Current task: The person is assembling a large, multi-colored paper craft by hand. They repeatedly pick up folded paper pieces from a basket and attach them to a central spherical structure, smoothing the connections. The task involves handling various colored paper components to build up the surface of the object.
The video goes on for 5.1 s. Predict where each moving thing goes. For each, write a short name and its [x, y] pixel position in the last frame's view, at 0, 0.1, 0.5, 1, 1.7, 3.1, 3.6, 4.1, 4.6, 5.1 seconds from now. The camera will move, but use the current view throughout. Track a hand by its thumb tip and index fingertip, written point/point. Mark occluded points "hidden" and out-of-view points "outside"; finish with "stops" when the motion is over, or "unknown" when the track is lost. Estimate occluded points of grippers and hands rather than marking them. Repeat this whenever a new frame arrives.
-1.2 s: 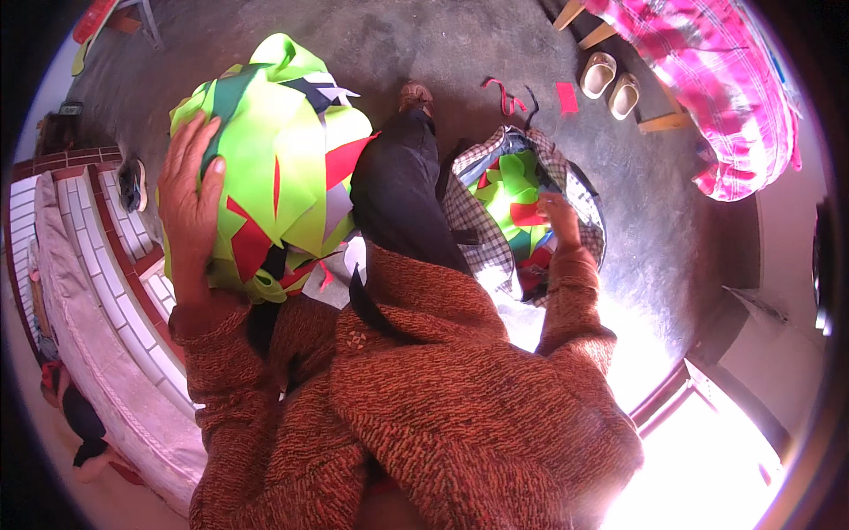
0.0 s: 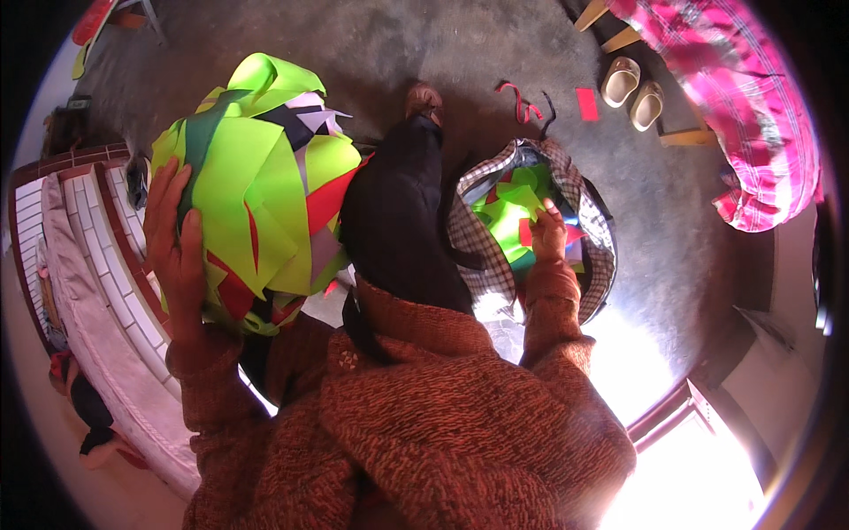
large multicolored spherical craft: [259, 199] [256, 203] [236, 228] [231, 233] [196, 268] [225, 240] [239, 229] [254, 222] [257, 210] [254, 213]
lime green folded piece: [515, 212] [518, 208] [531, 185] [539, 183] [161, 261] [204, 223] [213, 215] [211, 204] [211, 192] [210, 195]
left hand: [189, 212]/[187, 171] [191, 211]/[187, 170] [203, 199]/[192, 165] [213, 190]/[196, 156] [196, 220]/[174, 189] [212, 194]/[188, 154] [202, 198]/[182, 160] [184, 210]/[174, 169] stops
right hand: [539, 209]/[544, 198] [545, 206]/[550, 191] [567, 213]/[576, 179] [584, 236]/[594, 146] [231, 359]/[183, 306] [270, 321]/[239, 314] [381, 275]/[361, 252] [547, 248]/[544, 238] [523, 240]/[542, 220] [528, 238]/[539, 230]

